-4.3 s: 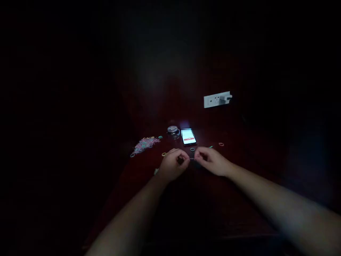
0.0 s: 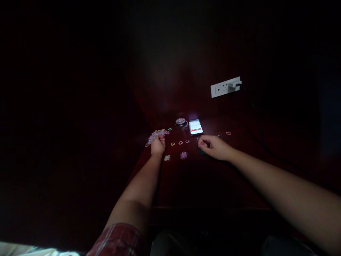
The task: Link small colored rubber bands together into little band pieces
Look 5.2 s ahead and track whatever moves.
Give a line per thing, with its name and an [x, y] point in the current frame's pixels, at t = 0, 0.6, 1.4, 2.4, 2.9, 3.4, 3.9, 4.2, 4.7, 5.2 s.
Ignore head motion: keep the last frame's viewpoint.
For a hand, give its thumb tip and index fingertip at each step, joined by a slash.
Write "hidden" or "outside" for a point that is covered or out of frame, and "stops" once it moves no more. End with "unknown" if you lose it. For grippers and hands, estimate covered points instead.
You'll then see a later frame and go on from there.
left hand: [164, 140]/[163, 138] [163, 137]/[164, 137] [196, 150]/[194, 148] [194, 149]/[194, 150] [196, 151]/[195, 148] [196, 151]/[196, 148] [195, 149]/[196, 149] stops

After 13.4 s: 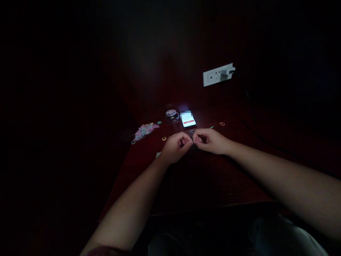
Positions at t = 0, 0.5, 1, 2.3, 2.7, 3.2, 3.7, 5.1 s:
right hand: [196, 145]/[197, 144] [195, 144]/[196, 144] [196, 141]/[197, 142] [196, 142]/[196, 142] [196, 141]/[197, 142] [196, 142]/[196, 142] [196, 141]/[196, 142] [202, 140]/[203, 142]

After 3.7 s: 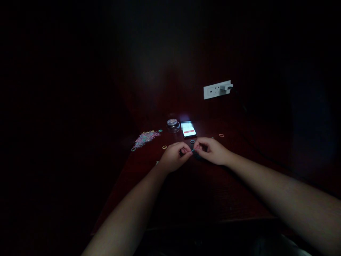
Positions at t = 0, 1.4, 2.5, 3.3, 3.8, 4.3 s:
left hand: [191, 154]/[190, 153] [189, 154]/[191, 151] [191, 158]/[195, 156] [193, 164]/[199, 160] stops
right hand: [196, 151]/[196, 152] [202, 151]/[202, 153] [203, 152]/[202, 155] [201, 156]/[200, 157] [202, 156]/[199, 156] [203, 154]/[201, 155]

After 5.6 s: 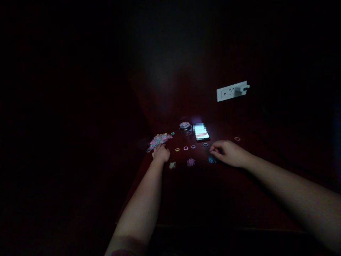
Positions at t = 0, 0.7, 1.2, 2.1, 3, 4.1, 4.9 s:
left hand: [168, 148]/[165, 145] [165, 145]/[163, 141] [176, 141]/[175, 140] [204, 158]/[201, 152] [202, 153]/[199, 151] stops

